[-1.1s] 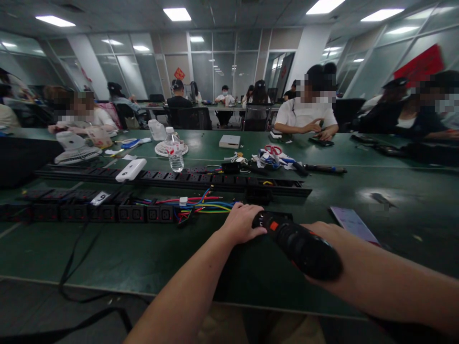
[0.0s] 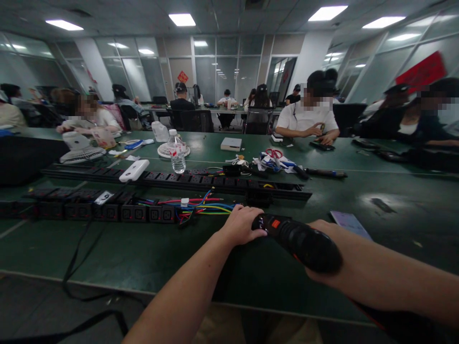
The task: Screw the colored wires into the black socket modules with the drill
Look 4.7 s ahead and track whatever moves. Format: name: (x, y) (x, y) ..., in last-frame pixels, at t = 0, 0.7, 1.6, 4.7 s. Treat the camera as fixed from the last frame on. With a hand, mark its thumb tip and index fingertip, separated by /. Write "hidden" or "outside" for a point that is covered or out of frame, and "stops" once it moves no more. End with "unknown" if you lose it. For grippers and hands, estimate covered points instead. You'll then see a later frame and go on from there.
right hand: (316, 264)/(303, 261) (315, 262)/(303, 261) (318, 259)/(306, 265) (297, 266)/(301, 267)

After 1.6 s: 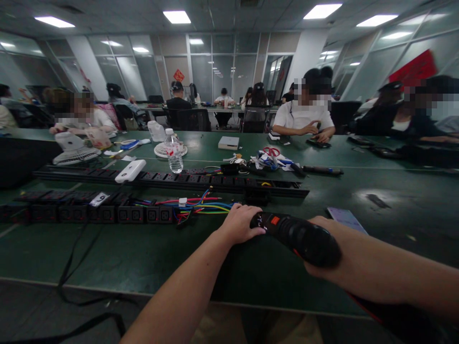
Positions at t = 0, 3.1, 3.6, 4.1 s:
right hand: (316, 256)/(304, 262) (295, 264)/(299, 265) (307, 265)/(307, 269) unknown

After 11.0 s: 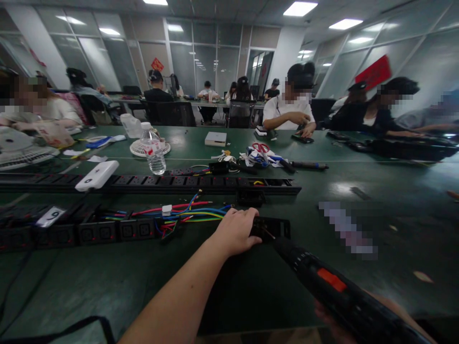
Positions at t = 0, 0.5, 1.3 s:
black and orange cordless drill: hidden (331, 293) (306, 290)

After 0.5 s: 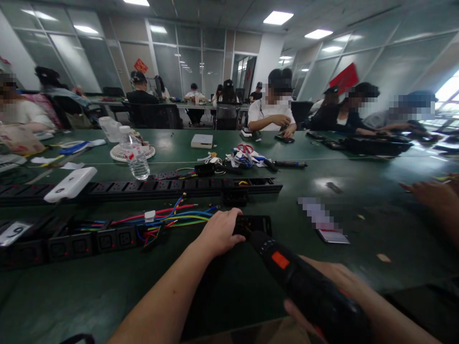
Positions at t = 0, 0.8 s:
black and orange cordless drill: (301, 282) (278, 281)
right hand: (294, 290)/(280, 279) (306, 330)/(291, 311)

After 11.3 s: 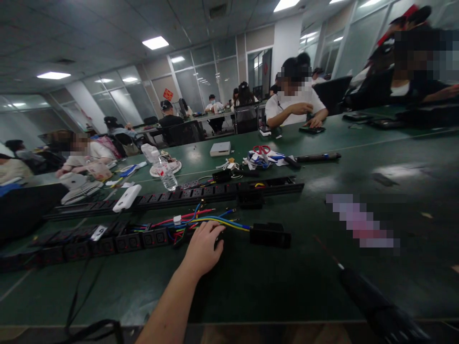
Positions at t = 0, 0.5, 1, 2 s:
black and orange cordless drill: hidden (322, 263) (319, 267) (314, 274)
left hand: (219, 240)/(225, 229) (227, 234)/(230, 222) (246, 229)/(244, 230) (245, 223)/(243, 227)

